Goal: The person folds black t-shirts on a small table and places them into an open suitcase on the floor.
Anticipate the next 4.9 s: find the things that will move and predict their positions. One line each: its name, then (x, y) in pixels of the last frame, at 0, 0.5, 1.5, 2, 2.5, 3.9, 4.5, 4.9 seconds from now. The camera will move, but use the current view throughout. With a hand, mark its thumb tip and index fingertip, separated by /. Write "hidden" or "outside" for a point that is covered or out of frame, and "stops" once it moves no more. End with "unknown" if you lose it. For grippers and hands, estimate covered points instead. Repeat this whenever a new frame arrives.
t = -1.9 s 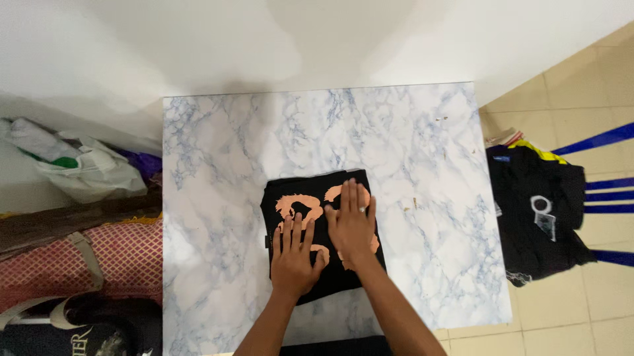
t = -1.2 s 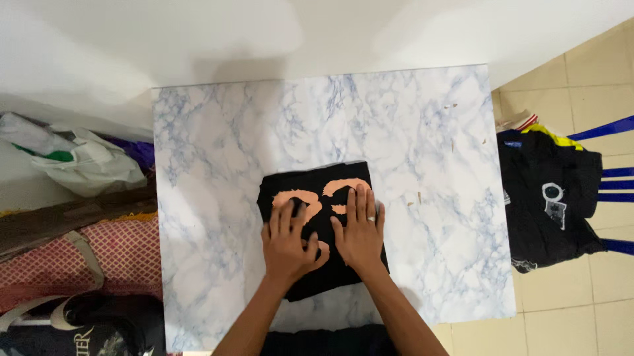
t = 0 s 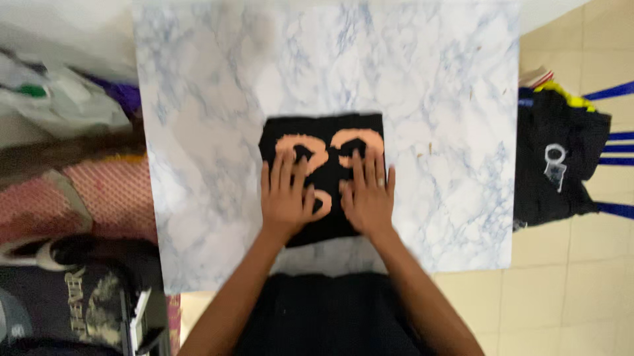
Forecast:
black Pink Floyd t-shirt: (325, 178) (325, 178) (325, 178) (325, 178) (325, 178) (312, 204) (384, 89) (353, 153)
left hand: (311, 187)/(301, 159) (291, 149)/(284, 120) (329, 215)/(327, 184) (322, 185)/(317, 156) (327, 167)/(318, 135) (332, 157)/(334, 145) (320, 78)/(327, 49) (287, 206)/(308, 200)
right hand: (344, 183)/(358, 153) (344, 128)/(362, 98) (307, 216)/(321, 179) (337, 185)/(353, 155) (372, 148)/(387, 119) (373, 250)/(382, 242) (481, 128)/(488, 109) (400, 218)/(400, 202)

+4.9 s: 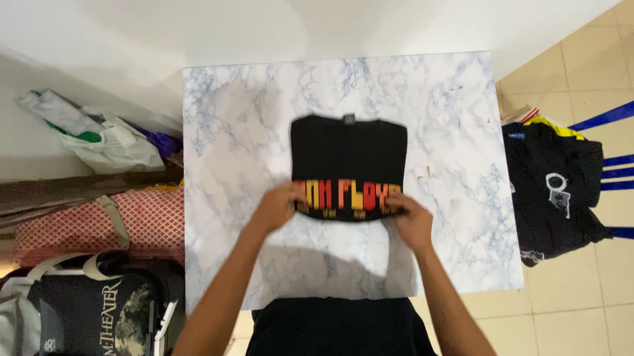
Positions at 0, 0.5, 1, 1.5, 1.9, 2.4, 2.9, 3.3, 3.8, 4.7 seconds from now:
black Pink Floyd t-shirt: (348, 170) (347, 187) (342, 191) (342, 191) (342, 191) (350, 191) (355, 198) (336, 197) (303, 206) (205, 306)
left hand: (289, 207)/(307, 201) (289, 227)/(301, 209) (321, 184)/(312, 156) (339, 186)/(328, 156) (323, 224)/(303, 195) (319, 212)/(296, 171) (326, 237)/(311, 198) (301, 249)/(278, 211) (256, 288)/(220, 253) outside
right hand: (390, 214)/(388, 199) (395, 225)/(398, 206) (351, 178)/(369, 152) (347, 156)/(370, 134) (383, 210)/(408, 189) (397, 208)/(410, 192) (401, 213)/(395, 172) (372, 215)/(359, 177) (320, 225)/(295, 189) (152, 355)/(77, 354)

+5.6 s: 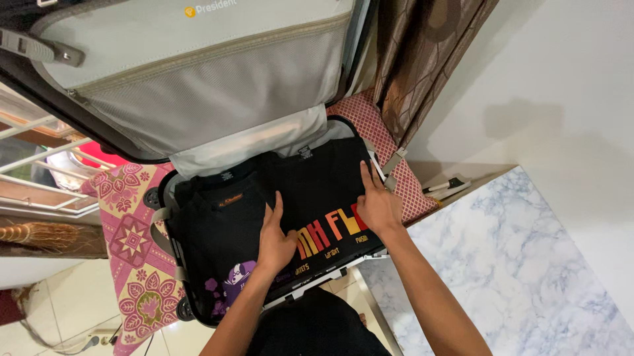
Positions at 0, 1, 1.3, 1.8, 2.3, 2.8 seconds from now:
black Pink Floyd t-shirt: (323, 210) (340, 204) (340, 206) (338, 206) (336, 204) (338, 201)
left hand: (291, 233)/(275, 191) (360, 170)/(358, 134) (361, 169)/(359, 138) (363, 164)/(361, 139) (363, 162)/(366, 133) (362, 161)/(365, 131)
right hand: (364, 199)/(366, 163) (360, 202)/(382, 178) (356, 199)/(385, 174) (354, 200)/(384, 175) (358, 194)/(387, 169) (358, 192)/(387, 165)

